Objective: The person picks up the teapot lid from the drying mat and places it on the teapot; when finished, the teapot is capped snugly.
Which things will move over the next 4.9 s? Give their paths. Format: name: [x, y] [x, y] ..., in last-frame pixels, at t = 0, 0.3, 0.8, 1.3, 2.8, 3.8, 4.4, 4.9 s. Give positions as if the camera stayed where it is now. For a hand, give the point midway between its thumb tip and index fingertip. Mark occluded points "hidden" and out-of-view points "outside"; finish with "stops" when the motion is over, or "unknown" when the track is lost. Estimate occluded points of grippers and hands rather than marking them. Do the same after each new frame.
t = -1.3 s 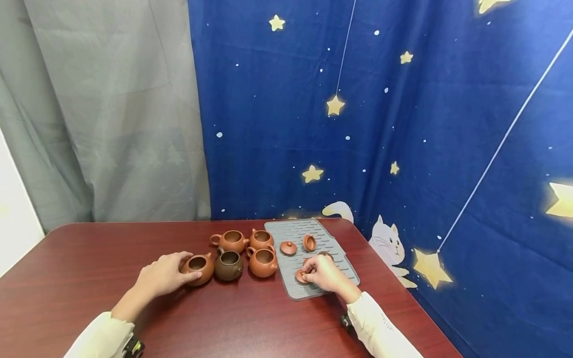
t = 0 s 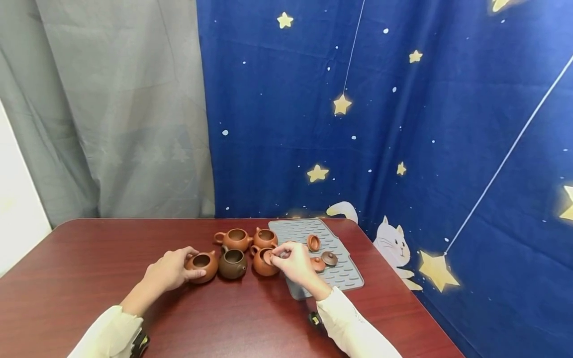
reddish-brown clay teapot lid: [269, 258] [254, 253] [231, 254] [215, 255] [198, 260] [201, 259] [201, 259] hidden
left hand: [197, 265] [197, 265] [196, 265] [196, 265] [196, 264] [196, 266] [199, 264] [217, 258]
right hand: [266, 257] [250, 252] [227, 253] [211, 254] [194, 257] [209, 255] [235, 253] [253, 253]

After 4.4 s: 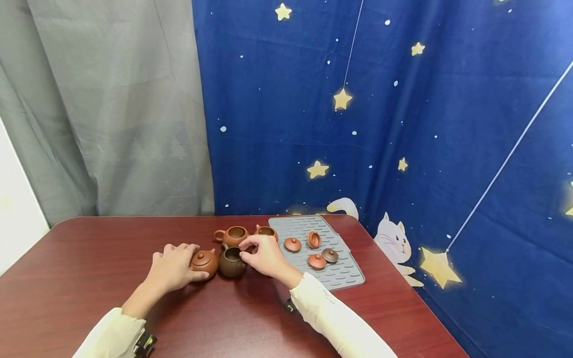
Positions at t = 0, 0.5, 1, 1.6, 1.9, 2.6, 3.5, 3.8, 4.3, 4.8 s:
dark brown teapot lid: [329, 256] [329, 256] [329, 256] [329, 256] [329, 256] [328, 255] [328, 255] [327, 251] [311, 246] [291, 249]
left hand: [198, 263] [216, 257] [224, 258] stops
right hand: [235, 251] [253, 251] [276, 252] [310, 249] [323, 250] [328, 255] [325, 255] [322, 249] [307, 244] [287, 246]

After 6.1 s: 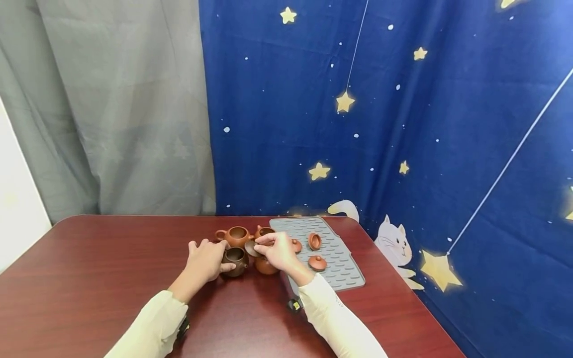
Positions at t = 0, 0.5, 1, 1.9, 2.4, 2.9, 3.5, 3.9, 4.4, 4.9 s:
dark brown teapot lid: [252, 248] [240, 250] [236, 250] [234, 252] [233, 252] [237, 253] [237, 253] [237, 253] hidden hidden
left hand: [226, 260] [224, 260] [225, 259] [224, 261] [224, 262] [224, 262] [227, 258] [242, 255] [258, 256] [263, 258]
right hand: [249, 246] [235, 249] [232, 250] [228, 249] [231, 253] [262, 255] [291, 257] [303, 257] [311, 257] [315, 258]

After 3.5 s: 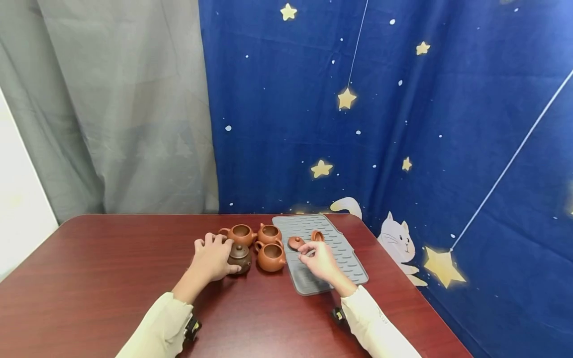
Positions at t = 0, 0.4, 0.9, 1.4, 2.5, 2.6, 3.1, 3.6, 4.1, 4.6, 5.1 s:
orange clay teapot lid: [320, 260] [320, 260] [320, 260] [319, 259] [319, 260] [319, 260] [314, 260] [307, 257] [294, 247] [280, 247] [272, 249]
left hand: [231, 257] [246, 253] [261, 254] stops
right hand: [294, 255] [305, 255] [314, 255] [318, 256] [315, 261] [315, 261] [310, 259] [303, 256] [291, 245] [277, 244] [270, 249]

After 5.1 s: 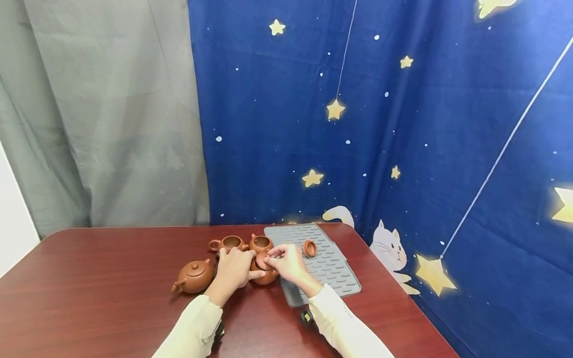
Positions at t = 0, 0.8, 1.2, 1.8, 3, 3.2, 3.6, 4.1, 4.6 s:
left hand: [254, 268] [253, 269] [253, 269] [253, 269] [229, 243] [223, 242] stops
right hand: [261, 259] [259, 260] [259, 260] [261, 261] [276, 248] [279, 247] [280, 246] [284, 253] [283, 251]

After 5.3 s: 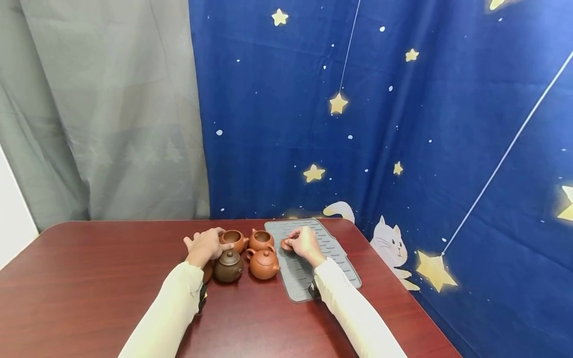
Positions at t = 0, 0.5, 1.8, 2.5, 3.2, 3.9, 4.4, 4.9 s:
orange clay teapot lid: [286, 244] [279, 234] [242, 231] [234, 232] [229, 237] stops
right hand: [281, 241] [272, 231] [239, 227] [230, 231] [226, 233] stops

